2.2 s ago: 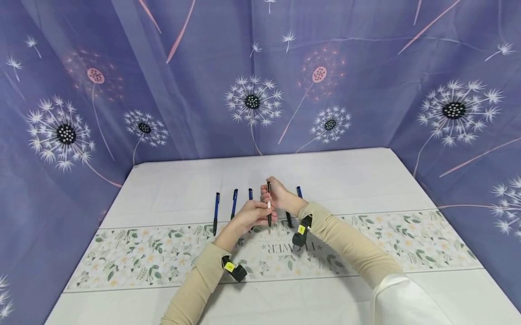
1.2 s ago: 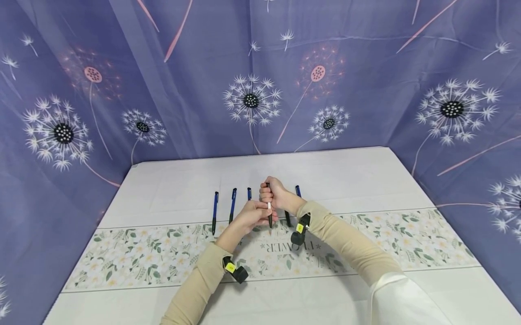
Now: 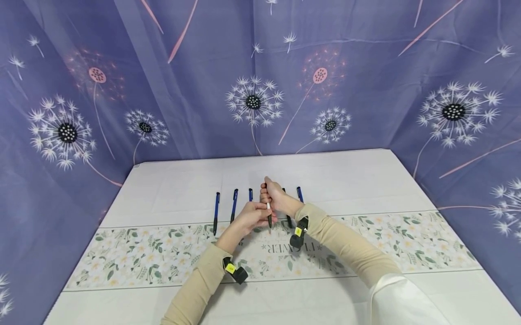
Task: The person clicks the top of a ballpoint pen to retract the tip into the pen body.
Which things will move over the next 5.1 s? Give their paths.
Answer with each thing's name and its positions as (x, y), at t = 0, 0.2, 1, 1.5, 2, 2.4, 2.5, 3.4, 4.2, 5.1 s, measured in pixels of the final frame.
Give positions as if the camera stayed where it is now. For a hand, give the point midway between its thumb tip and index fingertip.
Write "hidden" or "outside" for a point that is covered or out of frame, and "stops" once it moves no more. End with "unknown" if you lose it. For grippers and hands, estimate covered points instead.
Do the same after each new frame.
right hand: (269, 182) (268, 182) (270, 181) (268, 184) (269, 184) (270, 185) (269, 184) (269, 183) (270, 183) (280, 180)

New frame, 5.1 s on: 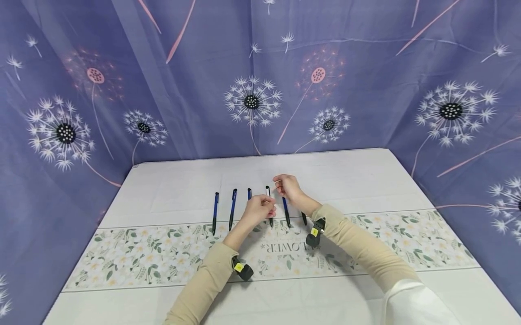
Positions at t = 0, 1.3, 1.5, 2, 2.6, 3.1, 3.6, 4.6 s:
left hand: (277, 203) (288, 209) (289, 209) (291, 210) (293, 213) (292, 211) (293, 215) (293, 208)

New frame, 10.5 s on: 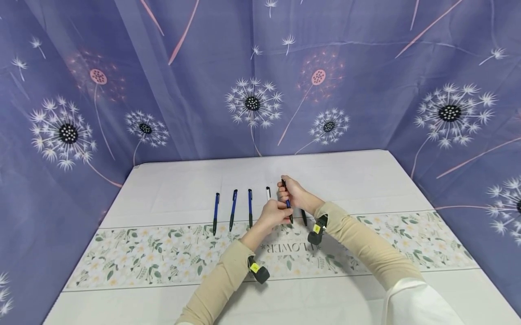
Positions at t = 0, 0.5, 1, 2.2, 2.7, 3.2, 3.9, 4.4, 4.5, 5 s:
right hand: (284, 180) (285, 181) (282, 182) (287, 186) (289, 187) (288, 187) (286, 189) (288, 190) (288, 191) (285, 186)

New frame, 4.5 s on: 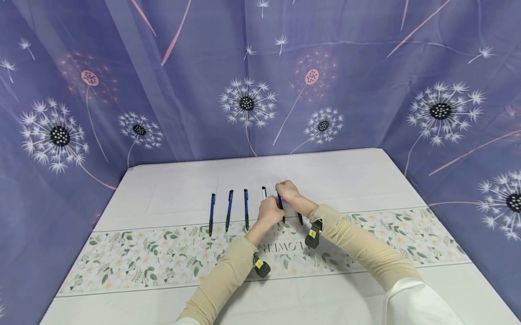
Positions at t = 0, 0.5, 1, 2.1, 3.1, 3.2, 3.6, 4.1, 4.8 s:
left hand: (284, 212) (282, 211) (282, 206) (292, 200) (298, 211) (299, 211) (301, 210) (303, 214) (304, 216)
right hand: (284, 190) (280, 186) (280, 181) (287, 177) (294, 180) (295, 181) stops

